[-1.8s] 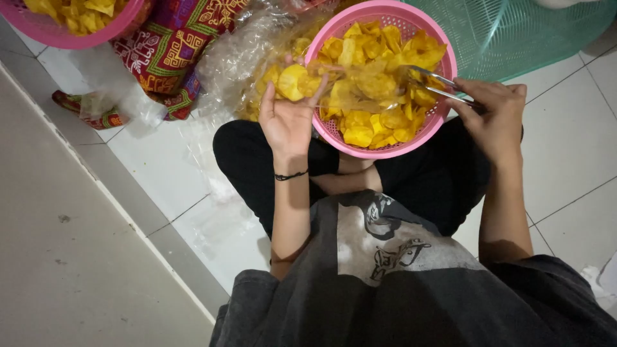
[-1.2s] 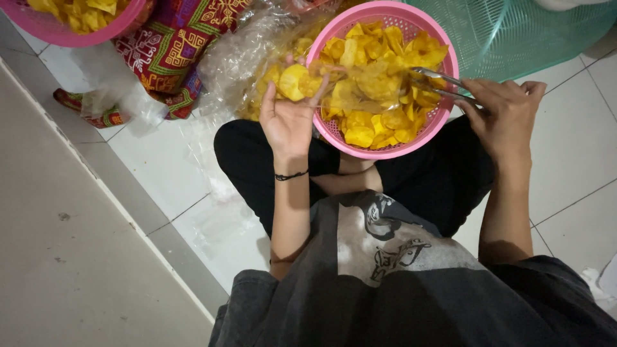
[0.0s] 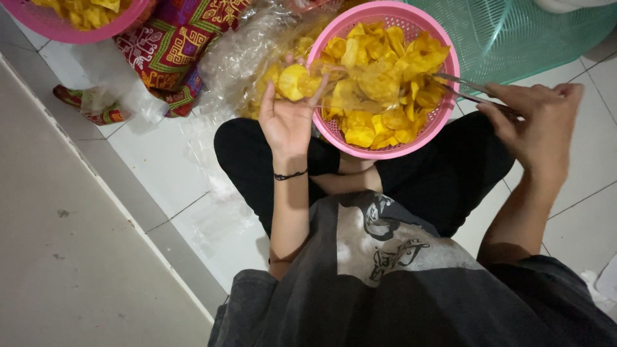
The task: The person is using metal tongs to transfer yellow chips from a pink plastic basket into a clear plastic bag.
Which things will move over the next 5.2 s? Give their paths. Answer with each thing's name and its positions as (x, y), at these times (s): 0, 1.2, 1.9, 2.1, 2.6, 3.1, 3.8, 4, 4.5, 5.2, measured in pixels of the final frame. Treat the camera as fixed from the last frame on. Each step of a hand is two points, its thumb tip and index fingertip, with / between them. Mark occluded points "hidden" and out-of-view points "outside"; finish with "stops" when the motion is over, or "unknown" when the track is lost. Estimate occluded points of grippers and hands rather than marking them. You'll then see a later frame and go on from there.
metal tongs: (472, 92) (462, 70) (459, 82) (457, 84) (460, 81) (462, 80) (455, 81) (460, 82) (471, 116) (472, 125)
right hand: (477, 103)/(490, 86) (463, 81)/(473, 56) (461, 96)/(472, 73) (459, 98)/(467, 77) (457, 96)/(467, 74) (464, 93)/(471, 72) (452, 93)/(464, 74) (454, 94)/(468, 71) (475, 133)/(481, 109) (494, 145)/(486, 115)

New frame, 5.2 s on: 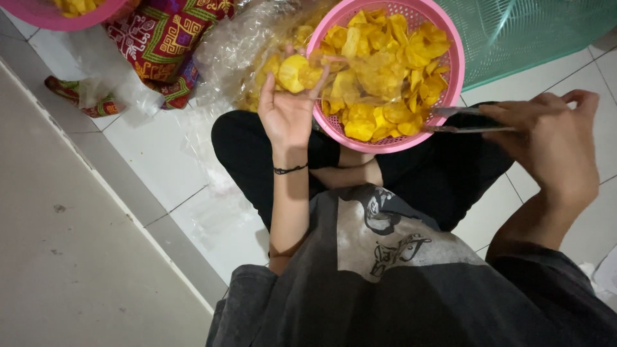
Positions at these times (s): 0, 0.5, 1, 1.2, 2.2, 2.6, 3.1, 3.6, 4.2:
metal tongs: (474, 120) (459, 118) (474, 82) (468, 74) (489, 93) (491, 108) (492, 94) (456, 96) (434, 93)
small clear plastic bag: (330, 77) (330, 78) (332, 79) (333, 77) (337, 79) (340, 80) (335, 77) (350, 81) (357, 81)
yellow chip: hidden hidden hidden hidden (427, 86) (404, 102) (414, 84) (381, 88) (355, 82)
left hand: (272, 76)/(282, 50) (273, 76)/(284, 51) (274, 76)/(284, 52) (274, 76)/(285, 52) (280, 76)/(291, 53) (284, 77)/(299, 52) (280, 76)/(292, 51) (294, 74)/(310, 45) (304, 76)/(319, 51)
right hand: (496, 140)/(488, 109) (483, 129)/(470, 106) (481, 97)/(484, 73) (476, 87)/(482, 67) (507, 107)/(517, 87) (522, 110)/(509, 100) (527, 95)/(515, 86) (475, 91)/(465, 81) (458, 95)/(448, 83)

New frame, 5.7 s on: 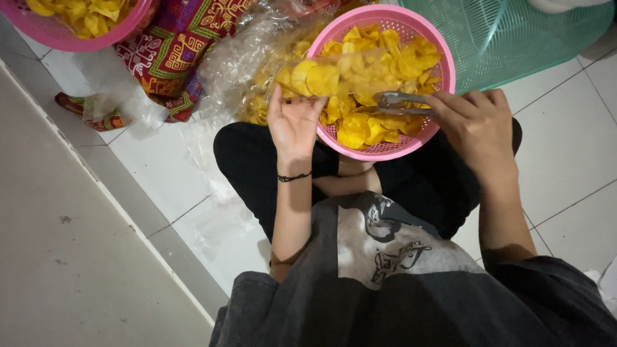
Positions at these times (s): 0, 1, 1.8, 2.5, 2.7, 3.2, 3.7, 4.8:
metal tongs: (421, 104) (430, 98) (438, 89) (509, 95) (493, 96) (435, 92) (441, 97) (428, 102)
small clear plastic bag: (335, 75) (335, 76) (334, 76) (337, 79) (341, 83) (359, 90) (353, 86) (334, 78)
yellow chip: hidden hidden hidden (432, 75) (415, 82) (360, 90) (371, 89) hidden
left hand: (278, 87)/(294, 74) (278, 89)/(293, 75) (278, 87)/(295, 75) (282, 88)/(296, 75) (286, 88)/(302, 74) (313, 88)/(331, 70) (301, 89)/(314, 78) (281, 90)/(299, 79)
right hand: (437, 111)/(429, 92) (444, 107)/(441, 83) (450, 94)/(447, 79) (522, 104)/(538, 96) (505, 102)/(517, 96) (448, 91)/(450, 81) (454, 95)/(457, 90) (443, 109)/(437, 90)

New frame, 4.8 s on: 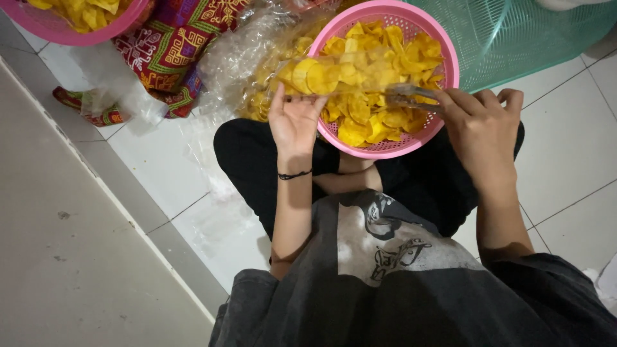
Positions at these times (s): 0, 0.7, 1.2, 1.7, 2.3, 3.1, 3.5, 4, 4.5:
metal tongs: (429, 99) (439, 82) (439, 80) (450, 76) (519, 94) (446, 95) (467, 92) (468, 100) (435, 104)
small clear plastic bag: (335, 74) (335, 75) (335, 74) (333, 76) (337, 79) (361, 91) (352, 85) (346, 83) (343, 84)
yellow chip: hidden hidden (385, 65) (393, 64) (435, 80) (370, 92) hidden hidden hidden
left hand: (281, 87)/(299, 75) (281, 87)/(294, 74) (281, 87)/(297, 76) (280, 88)/(295, 79) (282, 88)/(299, 80) (309, 87)/(323, 78) (296, 89)/(311, 77) (291, 91)/(303, 83) (287, 91)/(305, 79)
right hand: (445, 107)/(439, 87) (450, 88)/(451, 73) (452, 90)/(448, 67) (461, 78)/(462, 68) (532, 108)/(550, 84) (458, 96)/(459, 85) (478, 104)/(489, 80) (483, 114)/(485, 89) (446, 114)/(446, 92)

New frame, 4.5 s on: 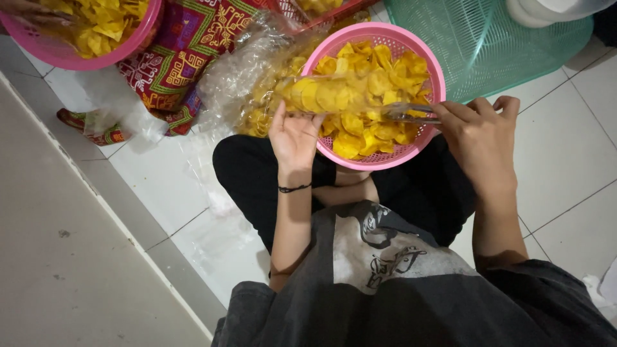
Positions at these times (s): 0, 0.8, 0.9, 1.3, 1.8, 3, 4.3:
metal tongs: (426, 114) (436, 98) (435, 96) (447, 96) (486, 90) (481, 86) (503, 108)
right hand: (437, 123)/(436, 102) (447, 105)/(446, 85) (440, 99)/(440, 79) (466, 102)/(455, 83) (494, 107)/(511, 87) (504, 102)/(507, 76) (522, 119)/(529, 108)

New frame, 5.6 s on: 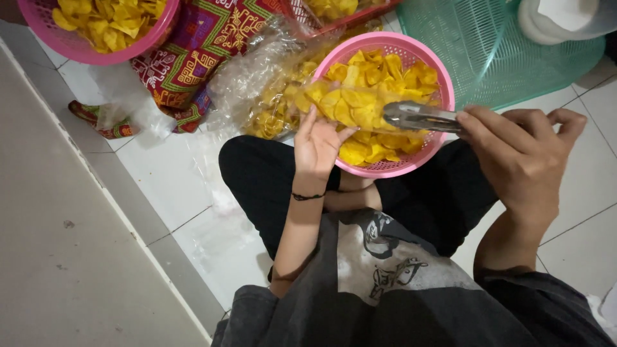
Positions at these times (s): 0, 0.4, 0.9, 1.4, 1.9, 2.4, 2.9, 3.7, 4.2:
metal tongs: (445, 120) (429, 120) (495, 103) (405, 127) (400, 132) stops
small clear plastic bag: (357, 106) (359, 108) (346, 101) (341, 103) (352, 114) (357, 153) (396, 198) (495, 89) hidden
left hand: (314, 109)/(329, 93) (321, 109)/(335, 94) (295, 112)/(308, 103) (291, 113)/(302, 102) (300, 117)/(314, 103) (293, 132)/(304, 127) (334, 194)/(337, 191) (328, 190)/(330, 185) (322, 189)/(323, 182)
right hand: (462, 118)/(461, 111) (449, 123)/(444, 110) (504, 125)/(529, 101) (402, 146)/(424, 118) (404, 153)/(437, 125) (406, 169)/(402, 172) (461, 222)/(461, 213) (512, 81)/(525, 66) unknown

